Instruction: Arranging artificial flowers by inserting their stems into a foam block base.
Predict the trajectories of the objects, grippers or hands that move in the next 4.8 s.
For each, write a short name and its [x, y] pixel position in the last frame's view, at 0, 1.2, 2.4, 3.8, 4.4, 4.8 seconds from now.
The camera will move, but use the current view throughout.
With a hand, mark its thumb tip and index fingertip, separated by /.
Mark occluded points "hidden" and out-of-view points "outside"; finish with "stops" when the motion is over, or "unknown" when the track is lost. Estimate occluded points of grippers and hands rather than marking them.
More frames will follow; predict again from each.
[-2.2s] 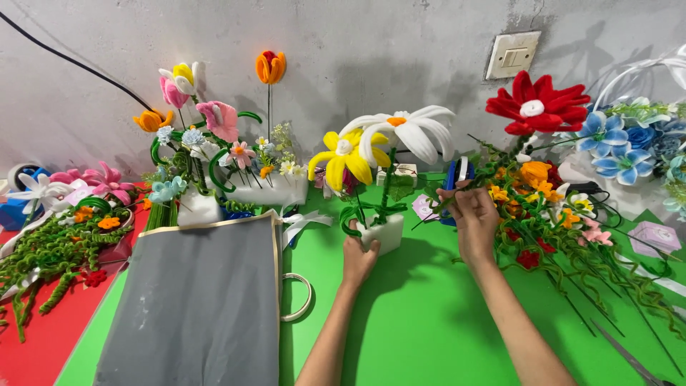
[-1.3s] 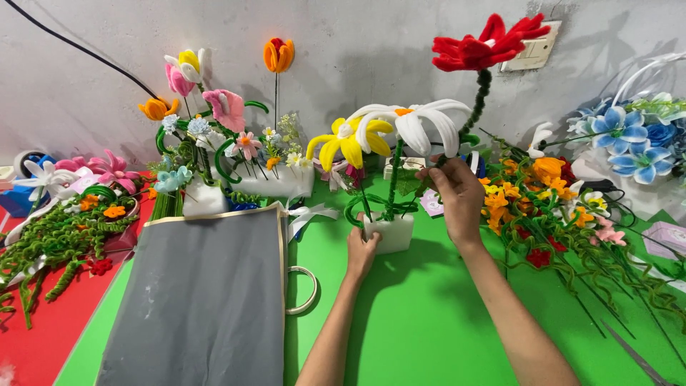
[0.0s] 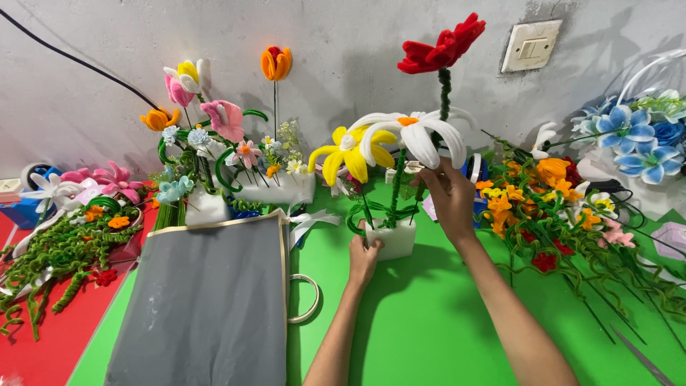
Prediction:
red pipe-cleaner flower: [442, 55] [415, 94] [443, 104] [415, 100] [409, 95] [417, 98]
right hand: [427, 170]/[422, 161] [410, 190]/[410, 190] [414, 196]/[413, 196] [395, 179]/[404, 149] [430, 167]/[434, 153] [424, 146]/[418, 145]

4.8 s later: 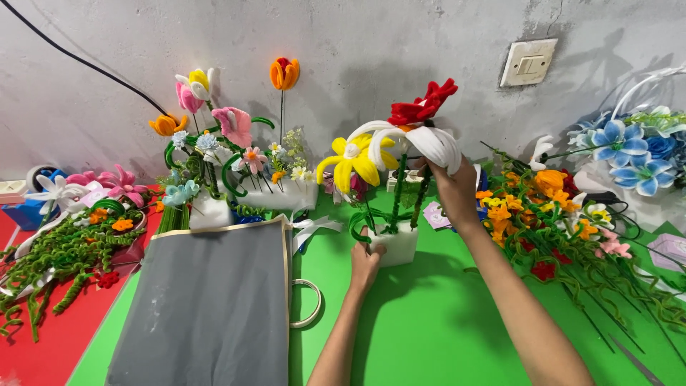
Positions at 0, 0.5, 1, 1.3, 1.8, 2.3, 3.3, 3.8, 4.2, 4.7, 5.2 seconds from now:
red pipe-cleaner flower: [421, 108] [435, 110] [449, 109] [467, 115] [500, 119] [494, 117] [447, 101] [423, 109] [430, 113] [440, 118] [437, 115]
right hand: [427, 154]/[422, 153] [446, 149]/[443, 125] [454, 141]/[445, 137] [467, 140]/[460, 139] [483, 145]/[478, 142] [482, 142]/[479, 134] [415, 190]/[407, 185] [417, 196]/[407, 194] [419, 196]/[408, 196] [415, 202]/[409, 201] [413, 203]/[419, 197]

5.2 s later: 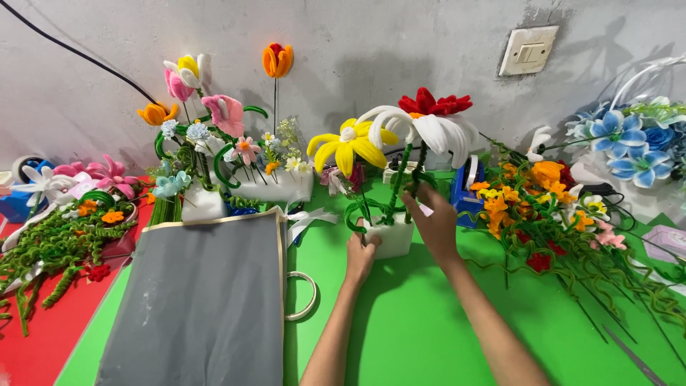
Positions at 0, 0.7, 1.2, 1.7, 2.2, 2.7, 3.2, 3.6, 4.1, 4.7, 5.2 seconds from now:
red pipe-cleaner flower: [433, 105] [396, 99] [408, 102] [421, 99] [422, 97] [436, 96] [431, 109] [436, 110] [439, 104] [422, 99] [422, 99]
left hand: [380, 240]/[376, 233] [381, 241]/[377, 233] [381, 241]/[375, 224] [379, 242]/[369, 221] [380, 242]/[372, 222] [381, 242]/[373, 223] [381, 242]/[371, 221] [380, 241]/[369, 218] [383, 240]/[376, 223] stops
right hand: [408, 195]/[414, 189] [397, 148]/[407, 133] [394, 149]/[410, 135] [387, 153]/[406, 133] [425, 174]/[425, 162] [424, 168]/[415, 170] [423, 177]/[413, 179] [422, 179]/[413, 177] [428, 186]/[421, 172] [421, 221]/[426, 215] [406, 226]/[403, 228]

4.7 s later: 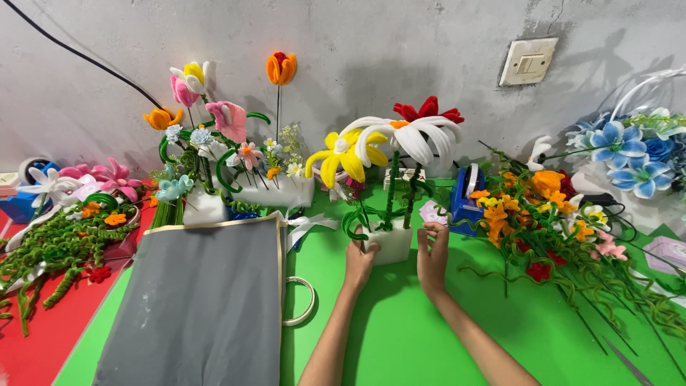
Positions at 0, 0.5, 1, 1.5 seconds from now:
right hand: [421, 229]/[426, 223] [406, 234]/[403, 235] [387, 250]/[395, 239] [405, 249]/[414, 222]

